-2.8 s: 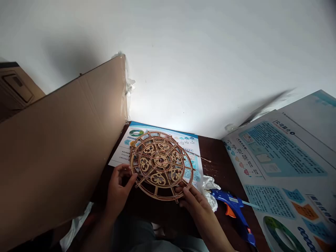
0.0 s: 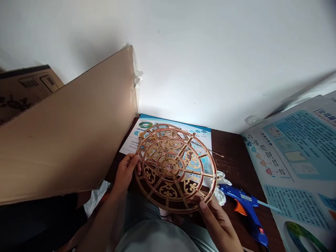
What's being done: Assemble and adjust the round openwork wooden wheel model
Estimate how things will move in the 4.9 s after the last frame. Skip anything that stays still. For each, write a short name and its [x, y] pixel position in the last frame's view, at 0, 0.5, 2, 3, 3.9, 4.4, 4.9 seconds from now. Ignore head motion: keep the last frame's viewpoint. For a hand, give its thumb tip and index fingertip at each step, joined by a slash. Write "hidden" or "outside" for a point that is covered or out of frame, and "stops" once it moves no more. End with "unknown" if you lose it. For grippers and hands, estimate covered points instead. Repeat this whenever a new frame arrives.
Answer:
round openwork wheel with red wiring: [171, 167] [168, 163] [172, 160] [179, 169] [180, 172] [178, 172] [182, 173]
left hand: [140, 155]/[138, 162] [140, 150]/[140, 159] [147, 185]/[149, 171] [159, 199]/[163, 172] [159, 206]/[164, 182] unknown

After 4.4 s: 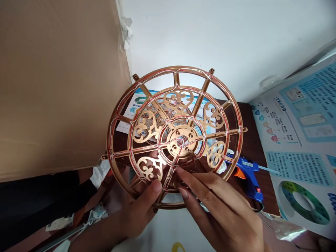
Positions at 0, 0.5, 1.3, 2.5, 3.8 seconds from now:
round openwork wheel with red wiring: [181, 141] [185, 142] [185, 144] [188, 150] [176, 143]
right hand: [187, 188]/[176, 171] [187, 186]/[179, 171] [195, 181]/[185, 170] [191, 169]/[191, 177] [183, 185]/[173, 168]

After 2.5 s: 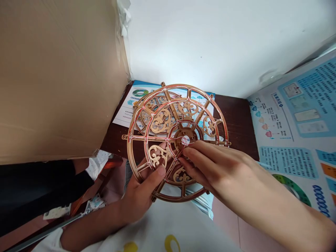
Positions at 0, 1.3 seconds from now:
round openwork wheel with red wiring: [184, 141] [173, 133]
left hand: [163, 165]/[165, 141] [159, 157]/[163, 147]
right hand: [186, 159]/[186, 166] [177, 174]/[168, 157]

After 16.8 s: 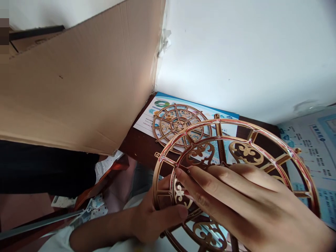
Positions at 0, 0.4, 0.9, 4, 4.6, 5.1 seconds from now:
round openwork wheel with red wiring: [223, 195] [220, 192] [218, 187] [200, 137] [201, 137] [190, 144]
right hand: [210, 197]/[183, 183] [206, 189]/[184, 184] [202, 186]/[180, 174] [247, 201]/[236, 217] [232, 192]/[218, 201] [264, 194]/[244, 192]

